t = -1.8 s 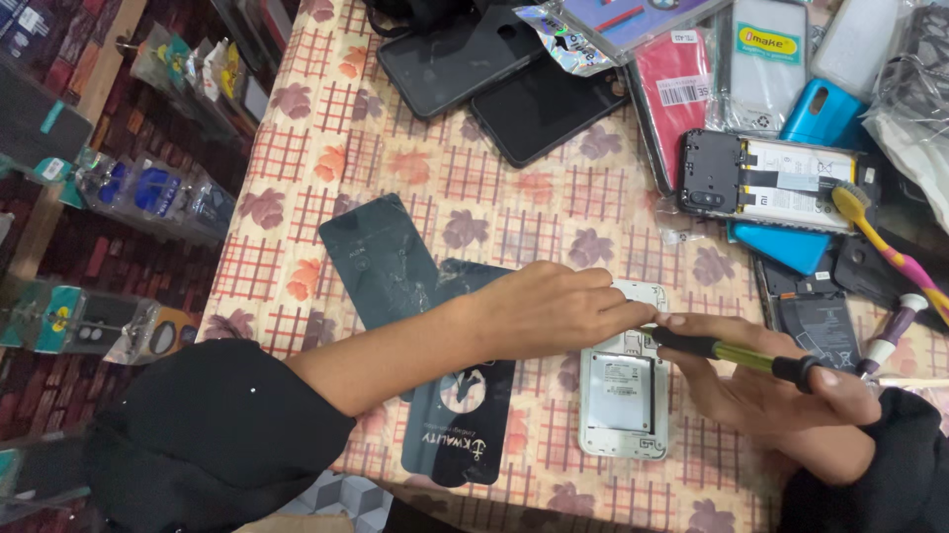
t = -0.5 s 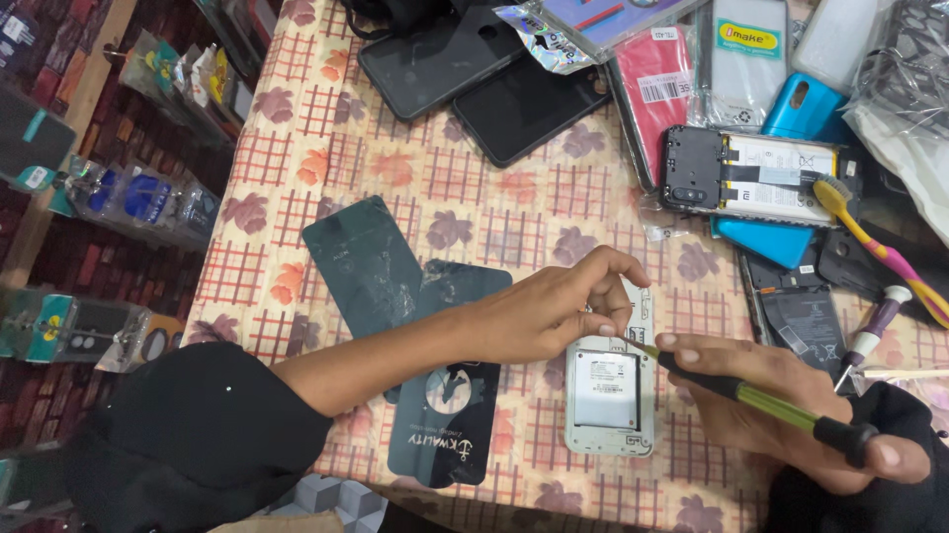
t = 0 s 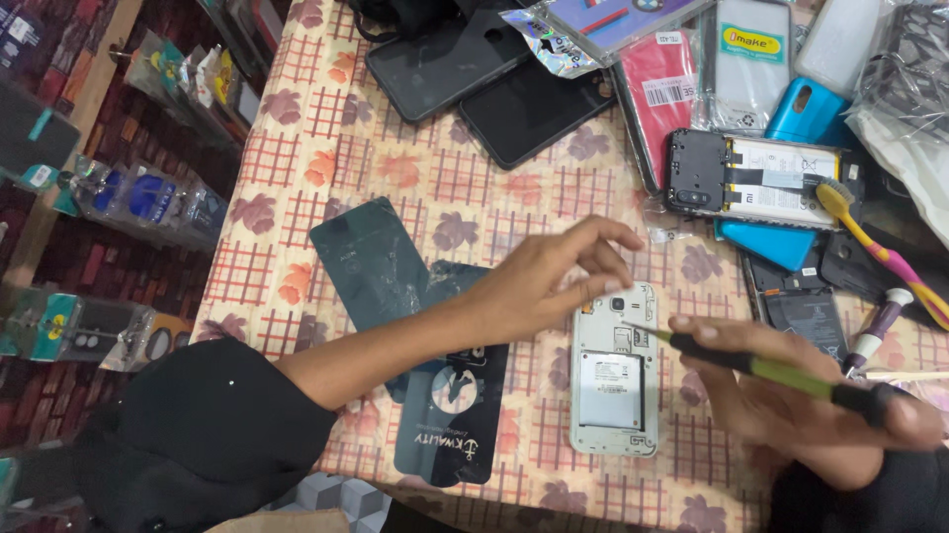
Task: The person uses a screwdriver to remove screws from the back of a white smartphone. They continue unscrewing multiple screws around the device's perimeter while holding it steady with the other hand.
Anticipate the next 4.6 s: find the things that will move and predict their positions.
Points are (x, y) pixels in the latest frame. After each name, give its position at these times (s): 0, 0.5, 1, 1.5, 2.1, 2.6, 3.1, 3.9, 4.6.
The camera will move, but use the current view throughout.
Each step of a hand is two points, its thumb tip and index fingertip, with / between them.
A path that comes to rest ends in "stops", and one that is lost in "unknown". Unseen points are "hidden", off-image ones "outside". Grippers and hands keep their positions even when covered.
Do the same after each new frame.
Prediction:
green and black screwdriver: (764, 367) (693, 254) (685, 263) (658, 268) (654, 246) (641, 251) (647, 271) (654, 257) (647, 250)
left hand: (618, 281)/(635, 246) (518, 258)/(534, 230) (501, 256)/(534, 228) (546, 286)/(560, 256) (567, 265)/(567, 258) (548, 263)/(557, 255) (535, 285)/(555, 265) (541, 305)/(545, 288) (550, 290)/(553, 280)
right hand: (695, 380)/(716, 333) (648, 274)/(737, 234) (641, 281)/(729, 245) (613, 293)/(703, 241) (622, 290)/(709, 224) (620, 273)/(700, 216) (629, 286)/(698, 249) (615, 291)/(699, 244) (621, 281)/(689, 246)

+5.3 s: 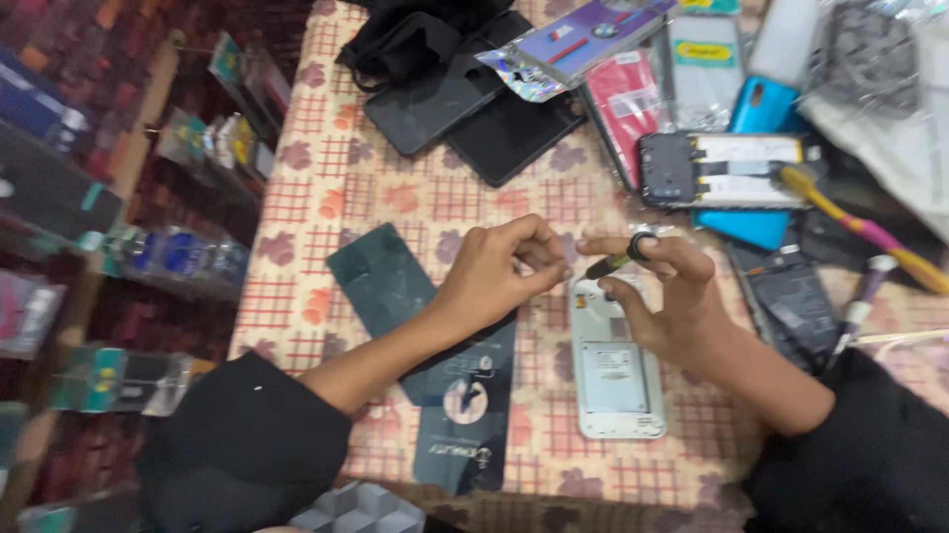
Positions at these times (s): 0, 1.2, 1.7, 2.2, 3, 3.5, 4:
green and black screwdriver: (614, 262) (696, 307) (696, 309) (701, 316) stops
left hand: (564, 269)/(555, 253) (572, 282)/(574, 257) (570, 283)/(575, 262) (570, 283)/(575, 265) (572, 289)/(574, 270) (571, 289)/(575, 273) (572, 290)/(584, 272)
right hand: (601, 288)/(635, 249) (638, 306)/(758, 302) (636, 309)/(756, 297) (642, 329)/(757, 325) (695, 354)/(680, 301) (805, 333)/(666, 305) (785, 318)/(653, 303)

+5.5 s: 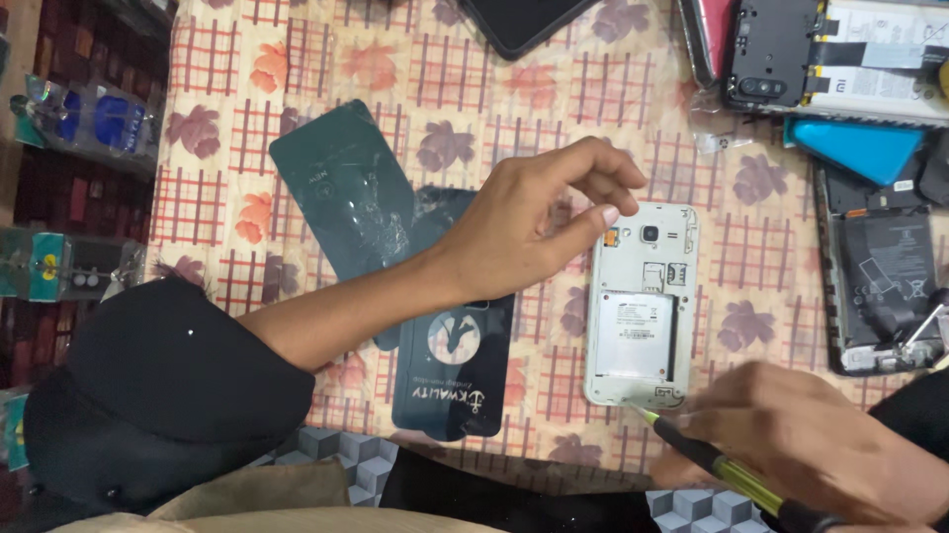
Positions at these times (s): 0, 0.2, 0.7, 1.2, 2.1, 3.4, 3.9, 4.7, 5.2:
green and black screwdriver: (727, 468) (736, 466) (724, 450) (725, 461) (725, 461) (727, 464) (725, 468) (715, 450) (762, 442)
left hand: (599, 214)/(625, 187) (613, 229)/(635, 212) (516, 219)/(543, 214) (532, 230)/(538, 229) (578, 289)/(568, 290) (577, 405)/(554, 385) (576, 391)/(558, 381) (591, 385)/(595, 374) (597, 392)/(598, 381)
right hand: (790, 501)/(684, 425) (808, 489)/(690, 435) (793, 474)/(686, 420) (782, 494)/(668, 426) (787, 489)/(675, 424) (802, 490)/(677, 430) (802, 504)/(684, 431) (795, 491)/(672, 422) (770, 469)/(685, 405)

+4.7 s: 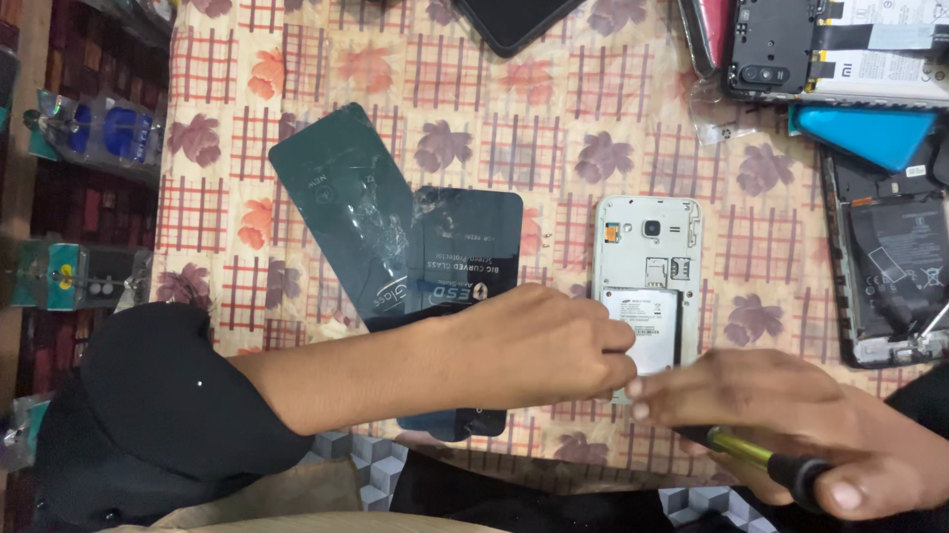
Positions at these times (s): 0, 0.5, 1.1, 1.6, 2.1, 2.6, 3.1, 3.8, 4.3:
green and black screwdriver: (727, 441) (776, 431) (726, 457) (725, 452) (729, 456) (760, 456) (757, 451) (726, 451) (717, 458)
right hand: (810, 485)/(682, 412) (784, 460)/(696, 394) (829, 473)/(683, 405) (798, 479)/(677, 405) (805, 472)/(690, 403) (720, 480)/(688, 415) (708, 447)/(705, 396) (762, 473)/(688, 429) (860, 488)/(684, 424)

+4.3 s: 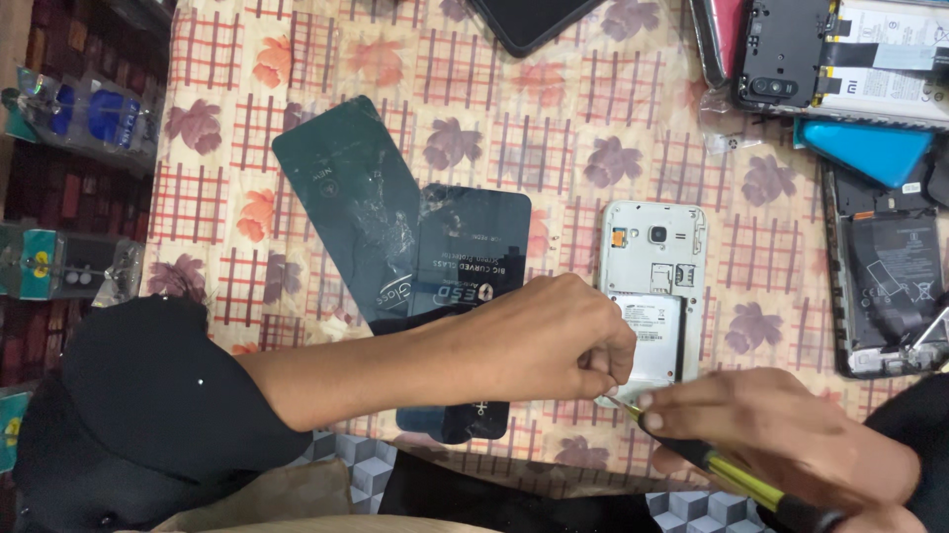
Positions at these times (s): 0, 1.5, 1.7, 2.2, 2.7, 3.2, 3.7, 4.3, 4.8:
green and black screwdriver: (718, 465) (705, 467) (705, 428) (698, 443) (683, 480) (680, 478) (708, 440) (876, 402) (870, 446)
left hand: (599, 380)/(609, 375) (531, 224)/(532, 230) (548, 225)/(549, 223) (606, 266)/(584, 259) (626, 294)/(597, 295) (621, 296)/(602, 295) (621, 308)/(612, 306) (636, 388)/(626, 384) (634, 402)/(632, 385)
right hand: (860, 497)/(683, 430) (782, 496)/(669, 428) (782, 435)/(654, 420) (767, 458)/(654, 396) (765, 495)/(648, 424) (744, 500)/(640, 434) (805, 507)/(699, 447) (834, 448)/(804, 368) (805, 470)/(800, 393)

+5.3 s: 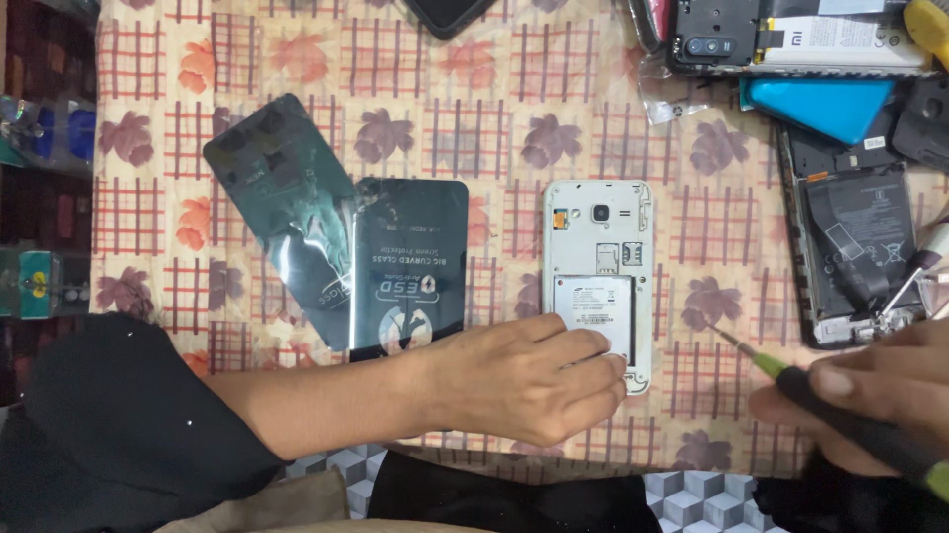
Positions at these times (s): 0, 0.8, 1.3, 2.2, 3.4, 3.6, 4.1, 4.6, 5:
green and black screwdriver: (845, 419) (809, 446) (806, 442) (784, 430) (789, 397) (776, 398) (788, 396) (829, 401) (817, 408)
left hand: (608, 385)/(595, 375) (610, 389)/(596, 385) (626, 394)/(602, 383) (613, 396)/(611, 382) (605, 398)/(588, 382) (614, 397)/(601, 383) (628, 401)/(610, 392) (621, 351)/(631, 348) (626, 357)/(632, 355)
right hand: (773, 427)/(794, 361) (772, 441)/(788, 380) (768, 436)/(791, 388) (687, 438)/(713, 384) (691, 424)/(707, 383) (691, 416)/(712, 386) (702, 412)/(707, 360) (771, 426)/(753, 355) (768, 436)/(751, 369)

